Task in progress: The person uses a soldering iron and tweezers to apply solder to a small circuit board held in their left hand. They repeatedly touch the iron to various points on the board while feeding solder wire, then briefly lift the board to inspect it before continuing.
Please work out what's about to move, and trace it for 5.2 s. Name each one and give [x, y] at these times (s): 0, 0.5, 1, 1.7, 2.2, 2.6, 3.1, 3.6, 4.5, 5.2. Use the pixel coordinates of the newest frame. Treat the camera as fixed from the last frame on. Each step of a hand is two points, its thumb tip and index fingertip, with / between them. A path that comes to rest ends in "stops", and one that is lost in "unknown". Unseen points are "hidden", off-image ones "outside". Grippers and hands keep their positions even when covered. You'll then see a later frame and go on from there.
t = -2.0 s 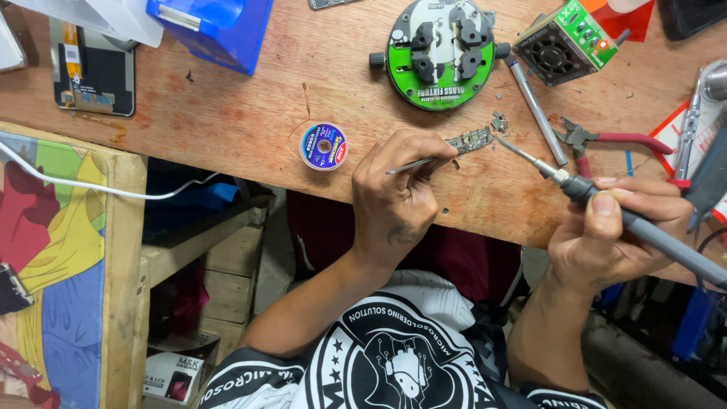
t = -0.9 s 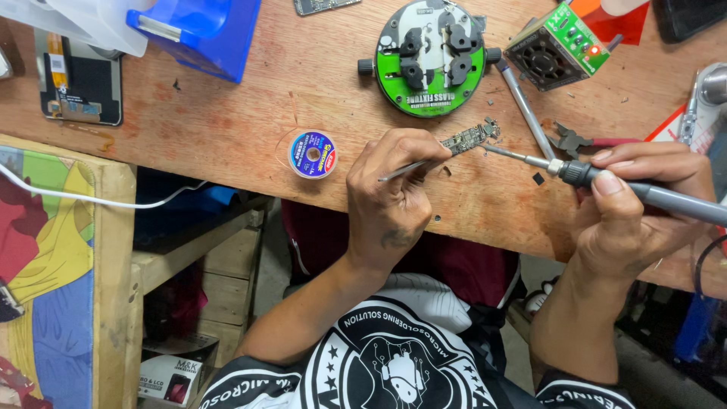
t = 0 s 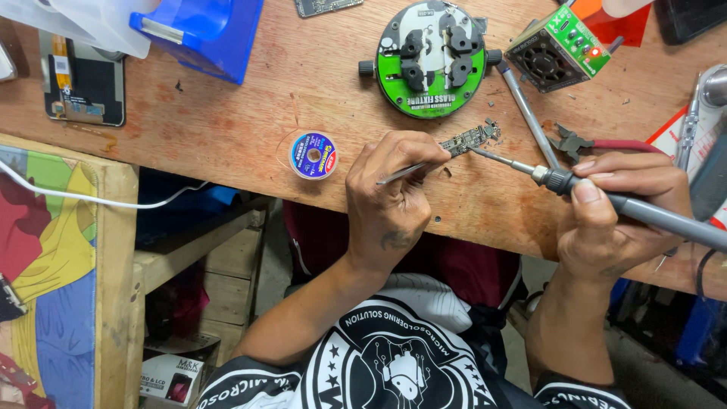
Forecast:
grey soldering iron: [610, 200] [616, 197] [616, 198] [611, 199] [627, 218] [591, 228] [583, 233] [578, 236] [570, 239] [568, 235]
left hand: [432, 161]/[437, 156] [431, 161]/[436, 156] [431, 160]/[436, 155] [429, 163]/[436, 155] [430, 174]/[447, 157] [428, 167]/[442, 153] [428, 165]/[442, 153] [426, 163]/[440, 152] [417, 165]/[434, 153] [416, 167]/[436, 153]
right hand: [593, 179]/[608, 181] [596, 178]/[612, 182] [591, 177]/[610, 182] [593, 177]/[609, 183] [606, 203]/[627, 197] [565, 209]/[581, 205] [560, 219]/[574, 214] [553, 218]/[565, 212] [550, 215]/[558, 215] [548, 215]/[557, 213]

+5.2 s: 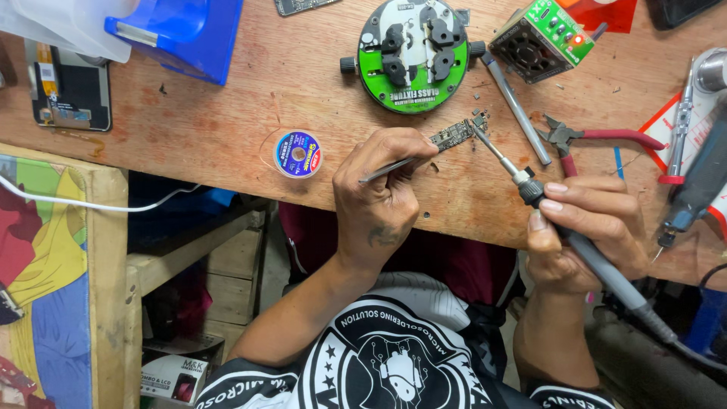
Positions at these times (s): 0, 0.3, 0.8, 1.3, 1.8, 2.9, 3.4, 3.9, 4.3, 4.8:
right hand: [543, 208]/[552, 206] [539, 206]/[549, 202] [538, 204]/[548, 200] [551, 201]/[564, 196] [542, 214]/[550, 212] [532, 208]/[540, 213] [532, 208]/[538, 212] [538, 212]/[542, 211] [531, 213]/[538, 213] [528, 206]/[536, 211]

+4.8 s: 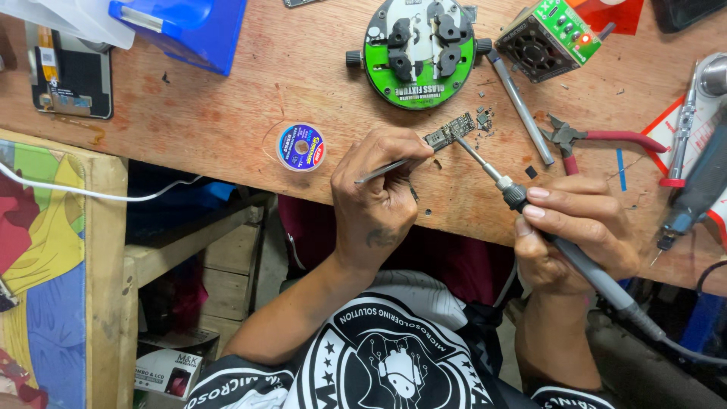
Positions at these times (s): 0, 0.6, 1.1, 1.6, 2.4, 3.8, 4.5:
grey soldering iron: [552, 233] [555, 238] [559, 234] [558, 236] [557, 231] [605, 101] [603, 99]
metal tweezers: [385, 170] [387, 170] [384, 163] [385, 164] [385, 163] [389, 148] [393, 148]
left hand: [411, 156]/[419, 149] [416, 158]/[420, 150] [413, 159]/[419, 148] [400, 166]/[419, 150] [403, 167]/[421, 149] [418, 145]/[421, 135] [411, 152]/[423, 134]
right hand: [528, 207]/[536, 211] [529, 210]/[540, 212] [536, 210]/[546, 211] [531, 212]/[542, 213] [535, 209]/[546, 207] [578, 103]/[634, 85] [581, 98]/[614, 92]

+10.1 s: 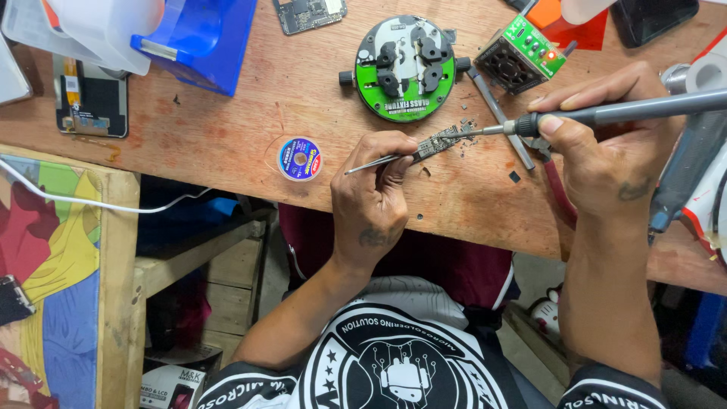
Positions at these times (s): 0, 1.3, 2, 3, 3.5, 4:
metal tweezers: [378, 162] [394, 142] [388, 152] [390, 153] [390, 155] [378, 159]
left hand: [407, 152]/[408, 143] [406, 153]/[422, 138] [403, 154]/[417, 142] [403, 159]/[418, 145] [403, 157]/[417, 143] [404, 153]/[408, 148]

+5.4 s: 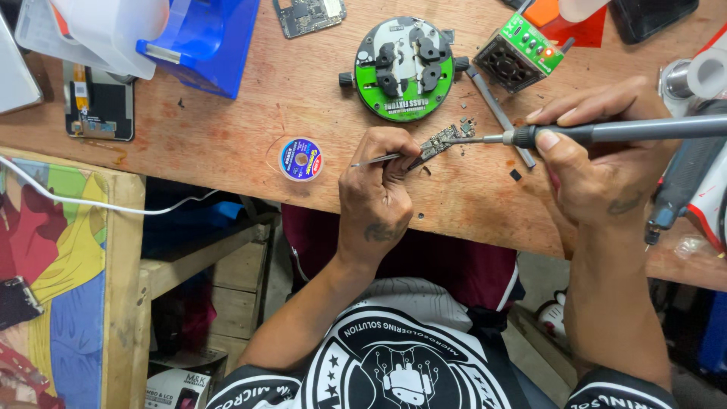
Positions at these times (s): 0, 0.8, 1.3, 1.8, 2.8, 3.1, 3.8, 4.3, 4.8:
grey soldering iron: [577, 134] [584, 130] [582, 131] [605, 127] [610, 187] [582, 228] [557, 225] [535, 241] [517, 258]
metal tweezers: [382, 159] [382, 158] [381, 159] [370, 145] [407, 147] [406, 146] [355, 140] [362, 208] [357, 204]
small narrow circuit board: [431, 148] [432, 147] [432, 148] [430, 148] [417, 159] [416, 159] [414, 155] [405, 165] [401, 169]
left hand: [402, 156]/[409, 147] [401, 157]/[411, 148] [402, 154]/[407, 148] [402, 140]/[400, 134] [403, 170]/[390, 156] [405, 174]/[391, 154] [381, 150]/[386, 115] [402, 185]/[400, 173] [391, 184]/[392, 178]
right hand: [550, 130]/[585, 121] [552, 129]/[585, 115] [549, 128]/[580, 123] [581, 120]/[617, 116] [574, 178]/[619, 173] [545, 218]/[581, 214] [525, 211]/[561, 203] [499, 222]/[524, 226] [486, 235]/[509, 239]

